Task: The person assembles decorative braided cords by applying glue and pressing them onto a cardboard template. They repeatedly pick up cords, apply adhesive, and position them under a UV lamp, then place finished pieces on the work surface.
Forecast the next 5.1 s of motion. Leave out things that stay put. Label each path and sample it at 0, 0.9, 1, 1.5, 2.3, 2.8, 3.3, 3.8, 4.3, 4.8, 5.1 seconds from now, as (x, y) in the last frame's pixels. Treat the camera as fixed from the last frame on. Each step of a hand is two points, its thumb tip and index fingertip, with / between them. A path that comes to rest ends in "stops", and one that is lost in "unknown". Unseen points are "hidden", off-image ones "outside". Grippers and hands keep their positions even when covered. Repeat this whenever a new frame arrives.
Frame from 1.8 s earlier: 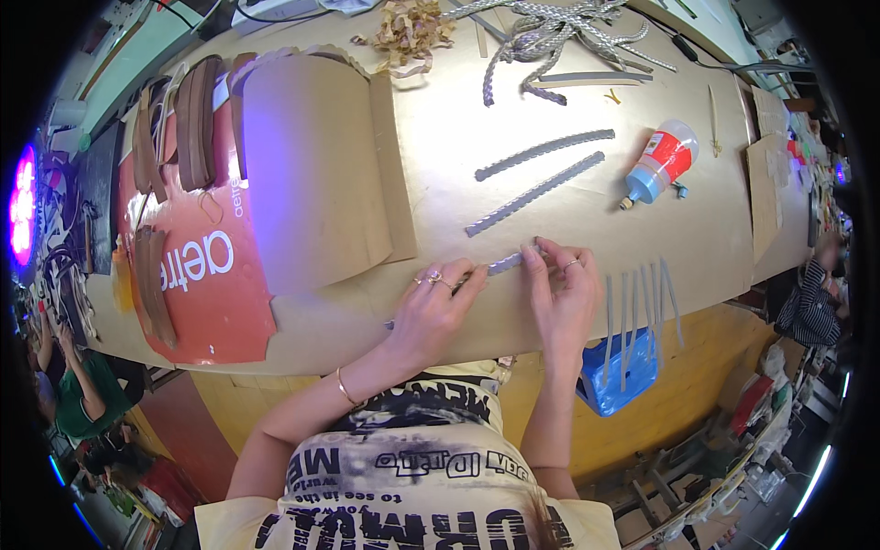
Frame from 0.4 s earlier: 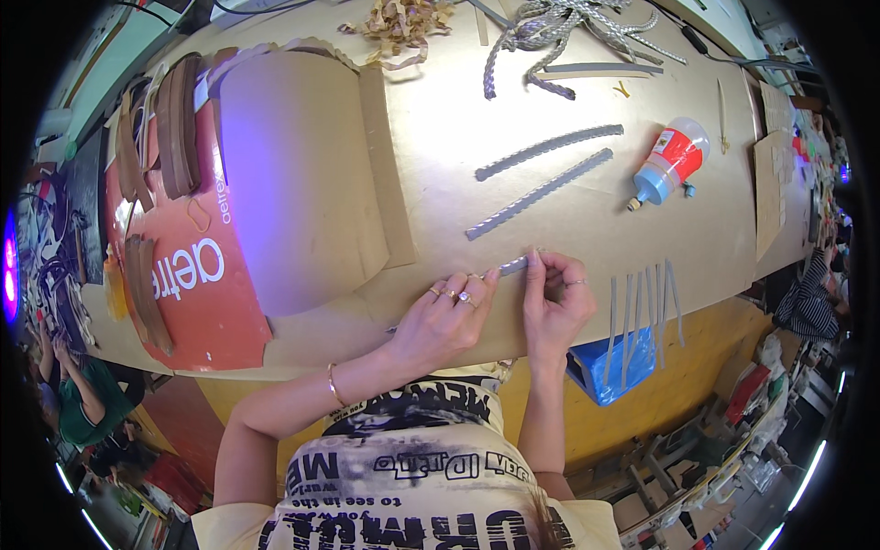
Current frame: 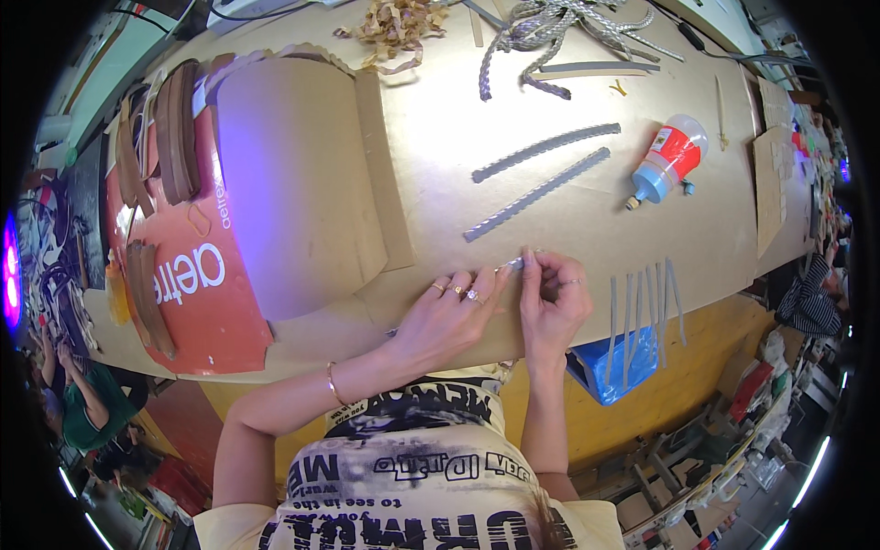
glue bottle with red label and blue cap: (670, 159) (670, 159) (670, 159) (670, 159) (670, 159) (670, 159) (670, 159) (667, 156) (702, 236) (651, 251) (638, 248)
silver braided cord: (503, 268) (521, 259) (523, 260) (522, 262) (520, 261) (466, 285) (455, 288) (464, 280) (485, 271) stops
left hand: (485, 306)/(501, 266) (507, 315)/(509, 263) (506, 315)/(510, 264) (506, 314)/(511, 266) (504, 311)/(510, 266) (437, 337)/(443, 298) (384, 351)/(381, 315) (508, 329)/(521, 272) (516, 336)/(526, 274) (498, 350)/(502, 289) (501, 351)/(502, 288)
right hand: (528, 257)/(535, 263) (540, 257)/(547, 260) (542, 256)/(549, 260) (544, 253)/(548, 259) (543, 287)/(534, 252) (544, 276)/(535, 248) (548, 270)/(540, 243) (668, 148)/(714, 178) (730, 242)/(705, 187) (646, 224)/(688, 223) (631, 218)/(688, 229)

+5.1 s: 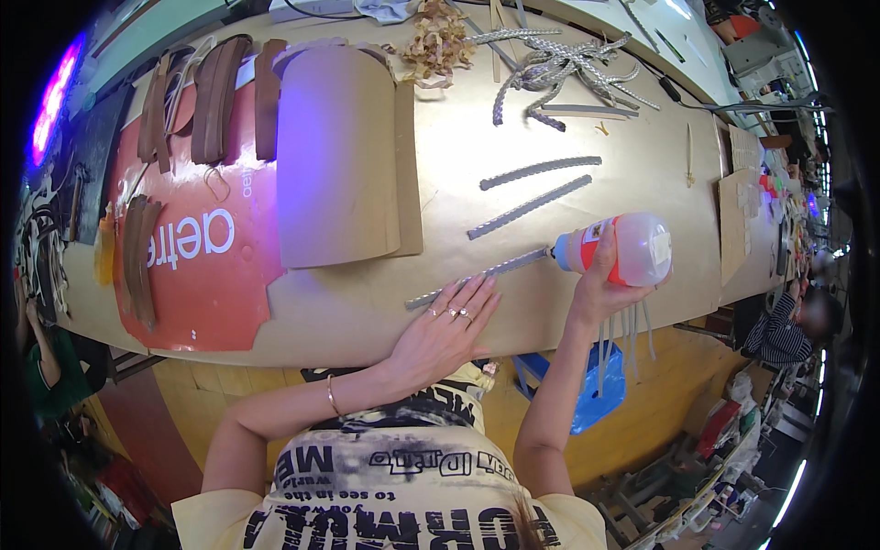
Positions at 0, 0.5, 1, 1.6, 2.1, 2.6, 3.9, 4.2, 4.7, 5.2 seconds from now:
glue bottle with red label and blue cap: (615, 250) (583, 264) (532, 280) (475, 306) (657, 310) (683, 297) (543, 268) (676, 211) (681, 195) (680, 200)
silver braided cord: (478, 278) (468, 283) (444, 291) (531, 254) (462, 285) (477, 274) (467, 290) (514, 272) stops
left hand: (486, 354)/(491, 292) (451, 348)/(459, 304) (409, 340)/(415, 298) (407, 332)/(401, 287) (407, 318)/(400, 292) (414, 297)/(414, 283) (452, 311)/(453, 285) (307, 283)/(296, 258) (287, 57)/(283, 51) (301, 60)/(291, 56)
right hand: (609, 228)/(656, 241) (561, 247)/(632, 252) (496, 273)/(588, 260) (427, 313)/(517, 279) (697, 319)/(687, 287) (714, 300)/(709, 282) (563, 256)/(582, 239) (654, 203)/(686, 186) (661, 193)/(690, 178) (583, 124)/(609, 100)

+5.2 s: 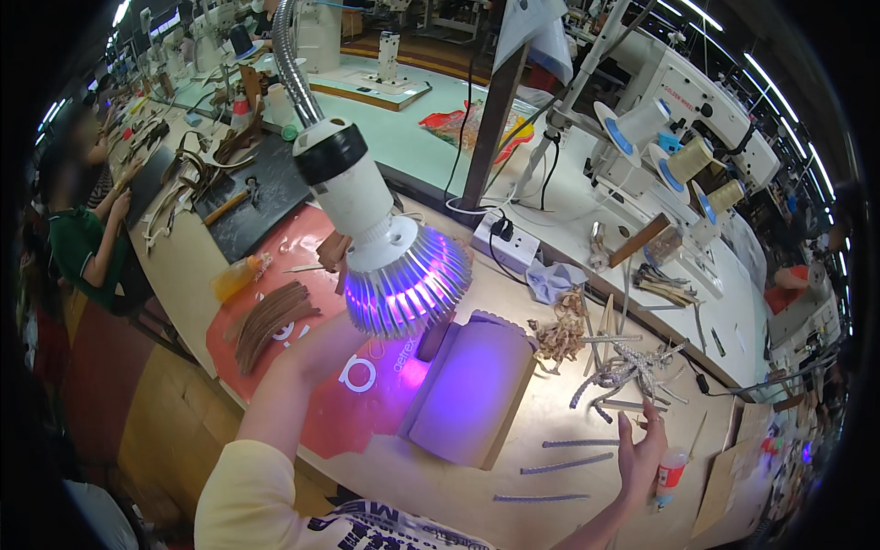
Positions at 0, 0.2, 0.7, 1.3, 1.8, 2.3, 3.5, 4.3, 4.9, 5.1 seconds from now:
silver braided cord: (567, 465) (567, 465) (567, 465) (567, 465) (567, 465) (567, 465) (560, 425) (437, 423) (523, 410) (531, 385)
brown leather strip: hidden hidden hidden (439, 422) (487, 376) (479, 376) (487, 373) stops
left hand: (468, 280)/(462, 270) (466, 279)/(462, 268) (454, 297)/(454, 291) (417, 368)/(413, 328) (447, 357)/(443, 329) (427, 353)/(427, 330) (499, 422)/(515, 413) (449, 355)/(469, 331) (490, 363)/(483, 324) (519, 387)/(505, 350)
right hand: (624, 419)/(648, 404) (611, 415)/(636, 399) (536, 348)/(543, 324) (437, 430)/(434, 378) (530, 397)/(521, 412) (620, 480)/(615, 487) (607, 390)/(606, 393) (417, 471)/(424, 468) (581, 397)/(574, 352) (538, 410)/(551, 359)

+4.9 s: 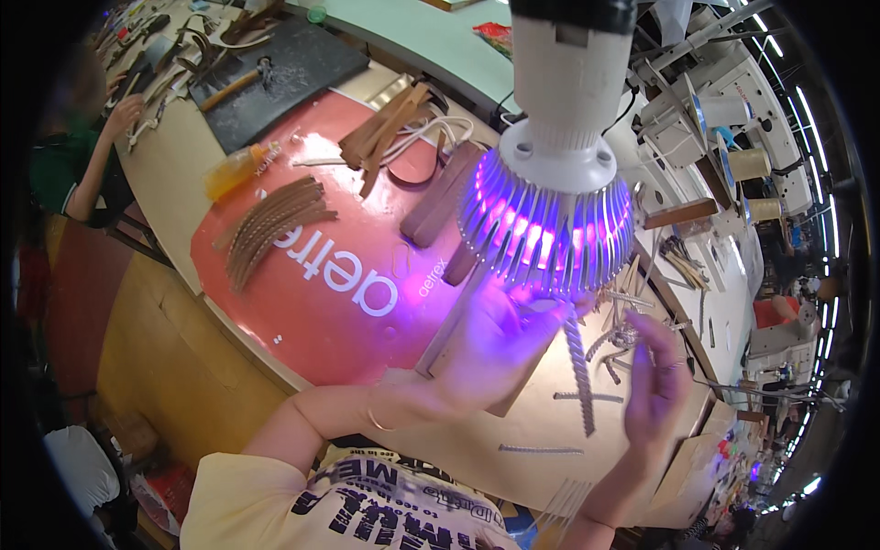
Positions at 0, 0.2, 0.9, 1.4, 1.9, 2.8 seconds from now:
silver braided cord: (579, 368) (592, 343) (564, 323) (526, 312) stops
left hand: (557, 312)/(549, 264) (579, 342)/(568, 298) (515, 314)/(506, 306) (487, 289)/(485, 265) (481, 294)/(481, 268) (471, 286)/(475, 264)
right hand: (627, 363)/(636, 316) (590, 369)/(614, 319) (599, 343)/(594, 340) (530, 319)/(541, 315) (520, 310)/(526, 312) (512, 324)/(530, 312)

